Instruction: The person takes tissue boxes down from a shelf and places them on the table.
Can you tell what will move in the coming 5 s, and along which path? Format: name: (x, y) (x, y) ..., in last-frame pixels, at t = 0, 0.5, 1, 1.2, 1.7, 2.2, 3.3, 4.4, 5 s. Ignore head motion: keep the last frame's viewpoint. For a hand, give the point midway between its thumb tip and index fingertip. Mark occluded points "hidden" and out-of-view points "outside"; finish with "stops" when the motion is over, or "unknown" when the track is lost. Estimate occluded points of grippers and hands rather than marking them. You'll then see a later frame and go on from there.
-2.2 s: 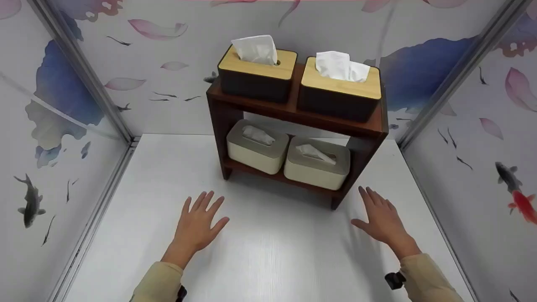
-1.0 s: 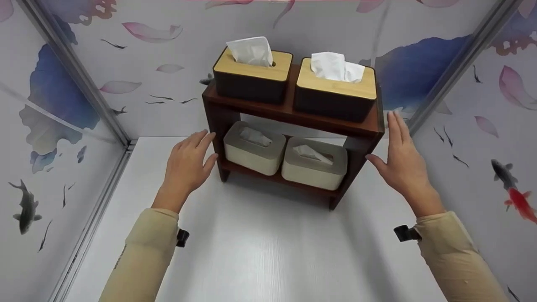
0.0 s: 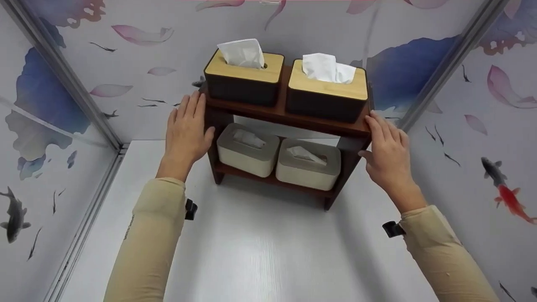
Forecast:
reddish-brown wooden shelf: (284, 122) (285, 121) (286, 119) (289, 117) (292, 114) stops
left hand: (214, 113) (216, 112) (218, 113) (220, 114) (224, 117) (226, 118) unknown
right hand: (367, 136) (369, 131) (367, 125) (368, 121) (370, 111) (369, 108) (372, 111) (339, 64) (318, 58)

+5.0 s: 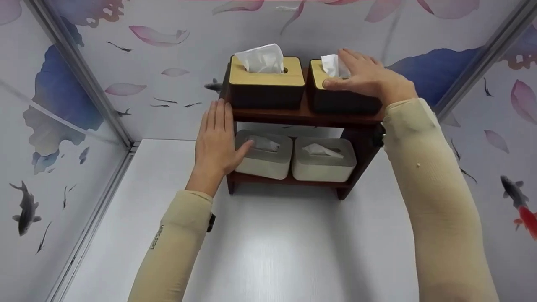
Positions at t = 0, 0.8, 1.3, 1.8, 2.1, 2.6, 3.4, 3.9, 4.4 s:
black tissue box with wooden lid: (347, 86) (347, 86) (346, 85) (348, 87) (348, 89) (353, 98) (342, 132) (340, 155) (340, 179)
right hand: (334, 67) (328, 74) (327, 82) (329, 85) (330, 88) (334, 98) (323, 137) (321, 164) (323, 185)

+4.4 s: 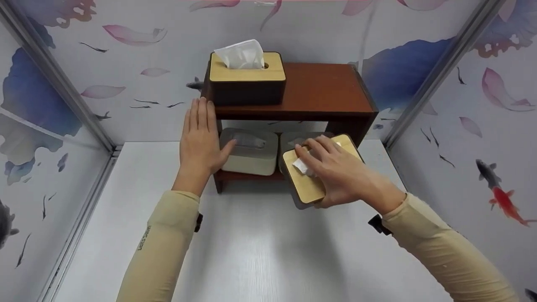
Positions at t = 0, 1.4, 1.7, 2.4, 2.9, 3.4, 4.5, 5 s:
black tissue box with wooden lid: (324, 170) (354, 203) (366, 206) (385, 208) (380, 207) stops
right hand: (308, 177) (341, 205) (353, 208) (369, 207) (369, 204) (373, 205) (356, 200) (349, 200)

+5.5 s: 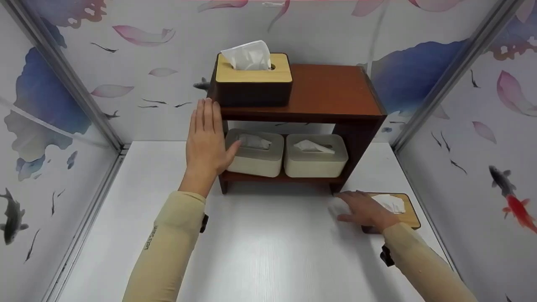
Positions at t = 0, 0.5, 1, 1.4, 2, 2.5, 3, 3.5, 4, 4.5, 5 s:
right hand: (340, 206) (319, 206) (299, 193) (291, 174) (289, 131) (282, 95) (270, 81) (260, 69) (252, 65) (250, 71) (250, 74)

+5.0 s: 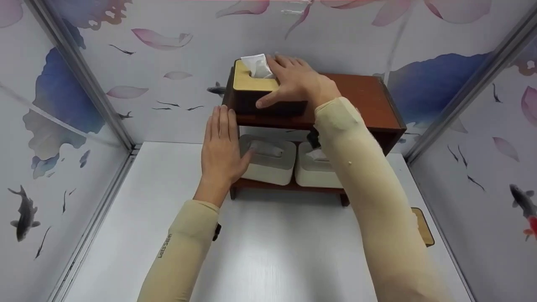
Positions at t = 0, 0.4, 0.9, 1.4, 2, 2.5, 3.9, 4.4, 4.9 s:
black tissue box with wooden lid: (271, 86) (271, 86) (274, 89) (288, 91) (306, 114) (308, 135) (307, 215) (315, 225) (329, 227)
right hand: (267, 82) (266, 84) (269, 87) (282, 93) (297, 112) (302, 136) (308, 216) (313, 226) (325, 227)

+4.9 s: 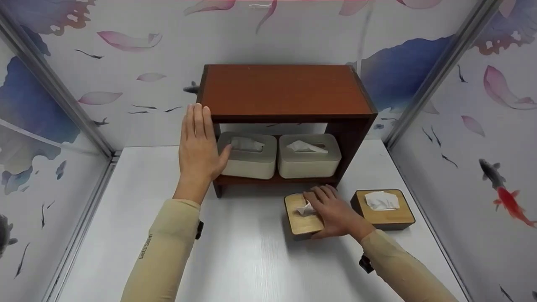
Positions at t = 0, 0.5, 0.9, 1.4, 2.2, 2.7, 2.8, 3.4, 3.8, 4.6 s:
black tissue box with wooden lid: (314, 215) (329, 216) (332, 215) stops
right hand: (311, 215) (325, 217) (328, 215) (330, 214) (330, 214) (331, 213) (330, 213) (330, 202) (323, 197) (309, 183)

